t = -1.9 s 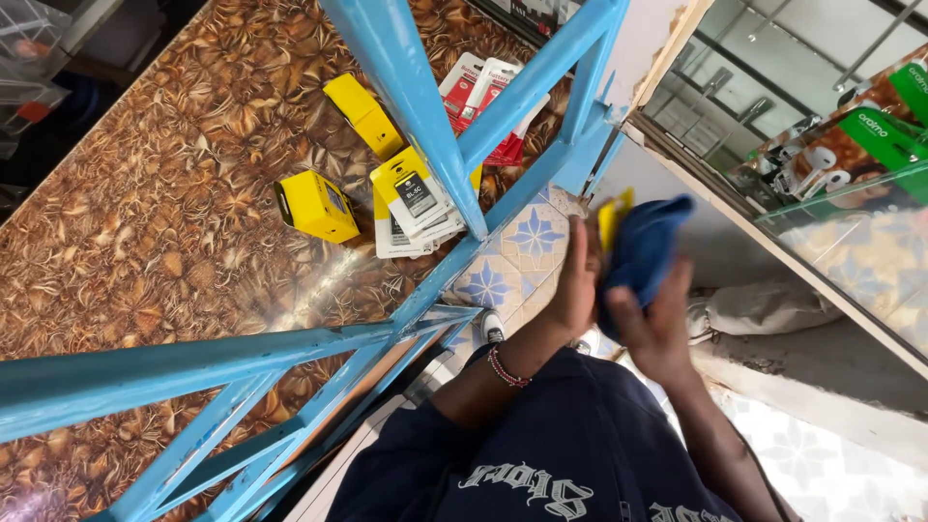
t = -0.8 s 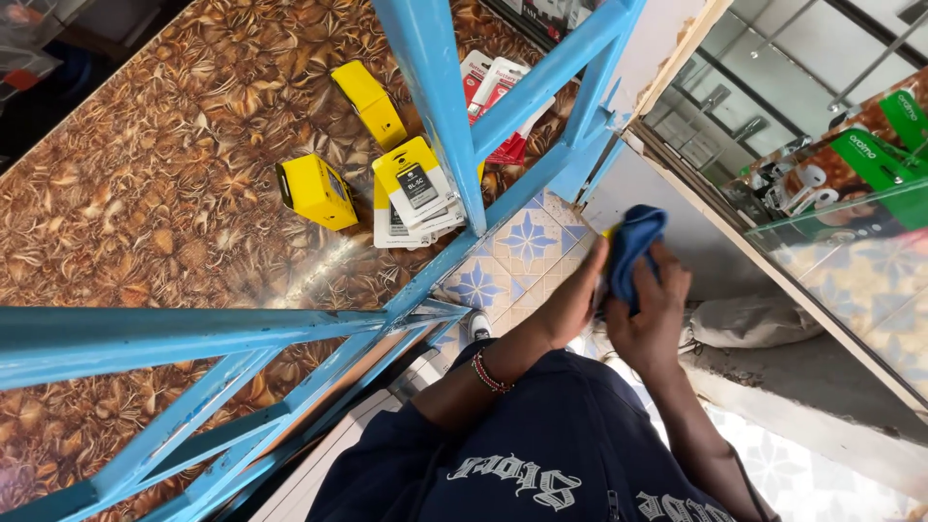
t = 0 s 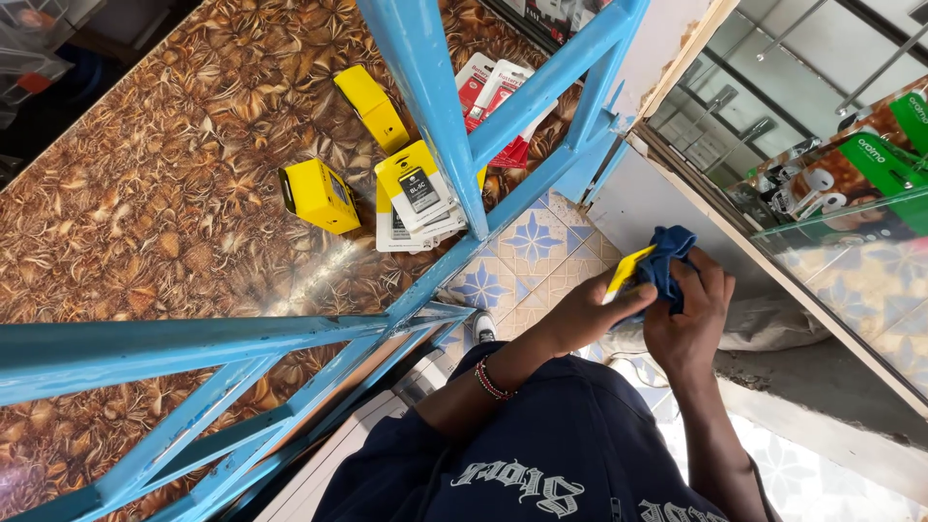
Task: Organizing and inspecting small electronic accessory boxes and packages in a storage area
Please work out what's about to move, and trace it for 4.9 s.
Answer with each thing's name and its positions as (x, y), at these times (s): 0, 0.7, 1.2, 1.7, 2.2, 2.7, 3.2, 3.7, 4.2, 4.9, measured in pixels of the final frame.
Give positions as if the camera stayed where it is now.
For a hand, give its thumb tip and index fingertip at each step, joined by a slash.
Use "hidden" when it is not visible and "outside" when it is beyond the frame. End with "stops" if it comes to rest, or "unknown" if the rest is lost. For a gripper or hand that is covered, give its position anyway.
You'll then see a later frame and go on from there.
blue cleaning cloth: (666, 264) (674, 286) (624, 323) (578, 348) (615, 306) (626, 299) (639, 290) (696, 201) (727, 98) (773, 52)
yellow and white battery pack: (626, 271) (620, 288) (613, 299) (533, 292) (400, 182) (413, 188) (416, 189) hidden hidden hidden
left hand: (650, 293)/(657, 274) (639, 284)/(636, 286) (630, 276)/(620, 230) (533, 275)/(528, 272) (391, 179)/(339, 140) (432, 195)/(382, 153) (427, 186)/(390, 149) (495, 101)/(502, 89) (498, 138)/(491, 129) (492, 136)/(475, 128)
right hand: (664, 288)/(662, 262) (669, 294)/(681, 271) (658, 318)/(636, 287) (579, 362)/(576, 338) (669, 300)/(655, 288) (668, 322)/(652, 274) (684, 336)/(677, 277) (690, 208)/(729, 176) outside (732, 57)/(759, 28)

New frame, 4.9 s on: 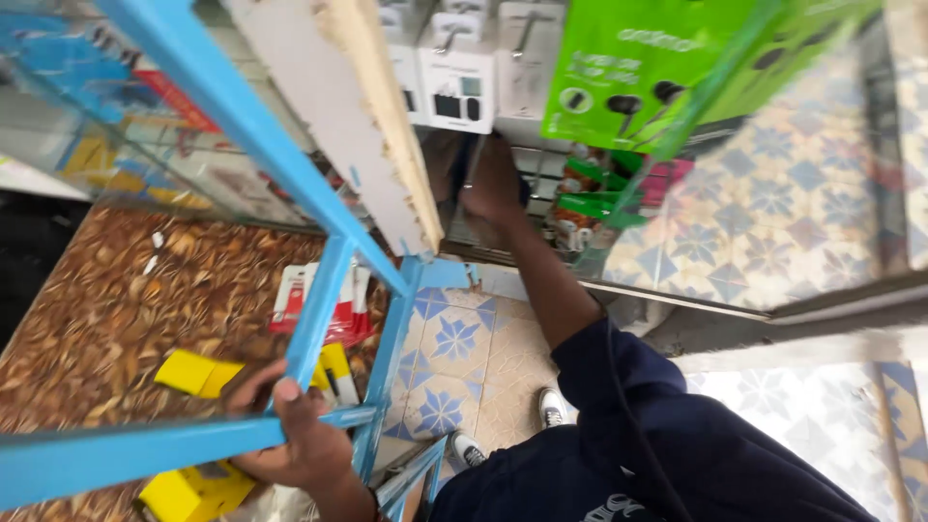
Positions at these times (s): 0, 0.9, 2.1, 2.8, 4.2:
blue cleaning cloth: (486, 162) (500, 153) (494, 187) (495, 189) (509, 207)
right hand: (465, 177)/(467, 155) (465, 200)/(463, 157) (476, 215)/(479, 193) (517, 157)/(533, 151) (511, 130)/(516, 99)

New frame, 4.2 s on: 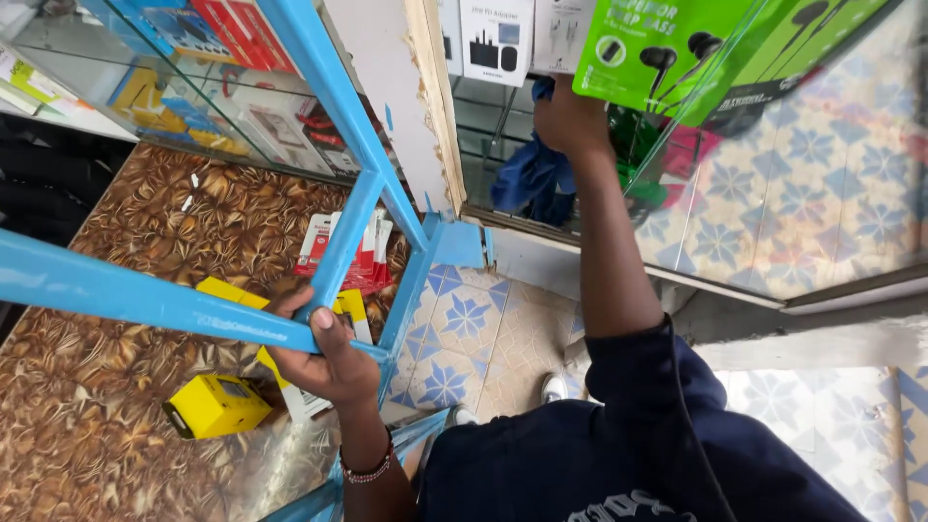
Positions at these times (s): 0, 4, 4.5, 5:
blue cleaning cloth: (532, 171) hidden (200, 521) (200, 521)

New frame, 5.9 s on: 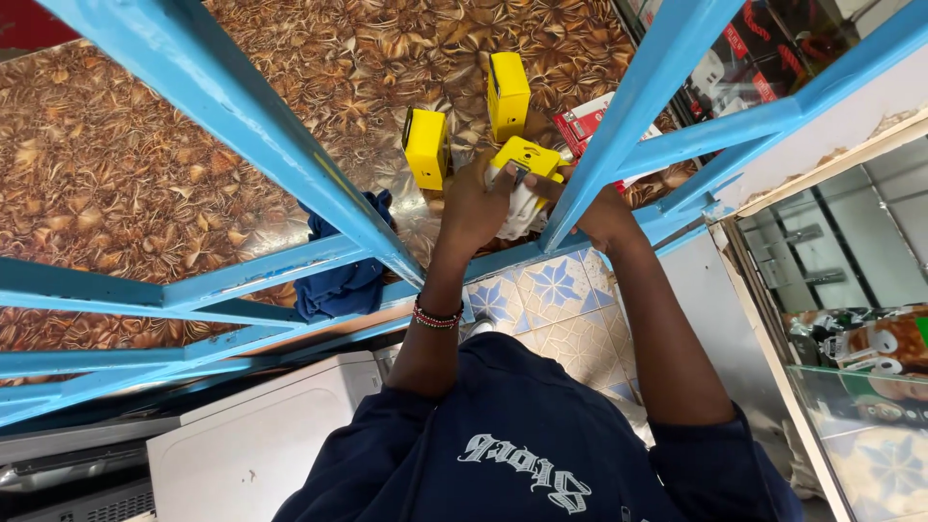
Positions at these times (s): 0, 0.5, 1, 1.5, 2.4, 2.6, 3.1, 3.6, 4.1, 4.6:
stack of yellow and white battery packs: (521, 181) (507, 178) (487, 169) (577, 304) (676, 333) (649, 311) (628, 336) (620, 321) (648, 322) (664, 333)
left hand: (510, 163)/(491, 147) (519, 178)/(480, 157) (473, 181)/(478, 173) (566, 328)/(564, 285) (579, 245)/(632, 264) (599, 270)/(635, 295) (605, 357)/(663, 318) (630, 347)/(650, 310) (650, 384)/(684, 307) (669, 387)/(687, 324)
right hand: (531, 181)/(542, 180) (522, 195)/(517, 177) (578, 190)/(562, 169) (564, 340)/(576, 312) (613, 332)/(657, 318) (590, 330)/(642, 321) (594, 370)/(598, 335) (612, 362)/(608, 328) (630, 360)/(625, 322) (698, 324)/(635, 322)

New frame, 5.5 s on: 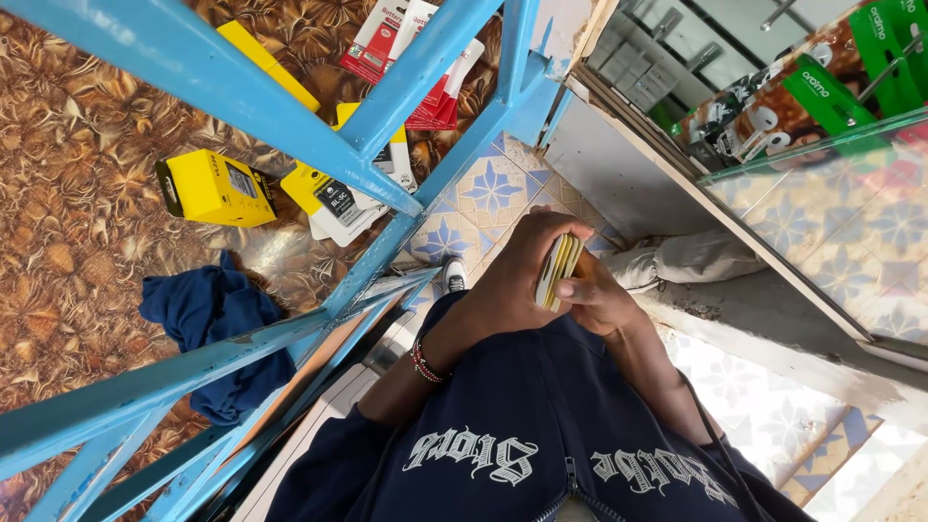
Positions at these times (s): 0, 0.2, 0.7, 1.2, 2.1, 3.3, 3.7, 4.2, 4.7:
stack of yellow and white battery packs: (558, 271) (551, 266) (581, 228) (699, 25) (682, 44) (673, 66) (686, 58) (670, 51) (648, 110)
left hand: (579, 289)/(585, 229) (569, 289)/(576, 221) (600, 260)/(639, 174) (697, 25)/(687, 10) (672, 56)/(653, 3) (653, 73)/(639, 35) (646, 66)/(632, 28) (645, 47)/(634, 25) (634, 98)/(622, 76)
right hand: (558, 287)/(539, 243) (557, 282)/(536, 244) (575, 263)/(567, 241) (668, 46)/(683, 21) (710, 48)/(689, 33) (688, 78)/(694, 43) (701, 76)/(676, 78) (698, 52)/(683, 29) (661, 119)/(701, 97)

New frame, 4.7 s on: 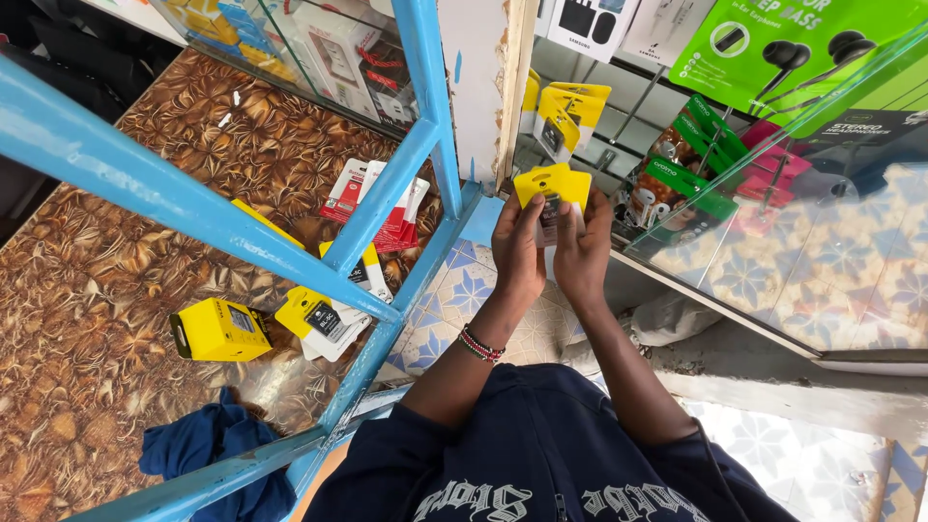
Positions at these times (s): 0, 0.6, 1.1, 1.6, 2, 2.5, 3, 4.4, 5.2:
stack of yellow and white battery packs: (552, 199) (555, 155) (557, 173) (562, 157) (560, 148) (580, 109) (571, 89) stops
stack of yellow and white battery packs: (331, 312) (331, 312) (331, 312) (331, 312) (331, 312) (331, 312) (331, 312) (338, 307) (296, 292)
left hand: (544, 193)/(534, 180) (540, 152)/(524, 140) (548, 187)/(531, 169) (547, 168)/(522, 136) (546, 171)/(527, 159) (566, 109)/(571, 111) (583, 165)/(581, 170) (351, 282)/(309, 286) (283, 282)/(258, 292)
right hand: (566, 203)/(592, 184) (578, 155)/(575, 130) (579, 192)/(594, 169) (580, 174)/(587, 168) (577, 172)/(584, 170) (583, 193)/(581, 187) (581, 200)/(581, 196) (562, 217)/(562, 204) (564, 217)/(564, 205)

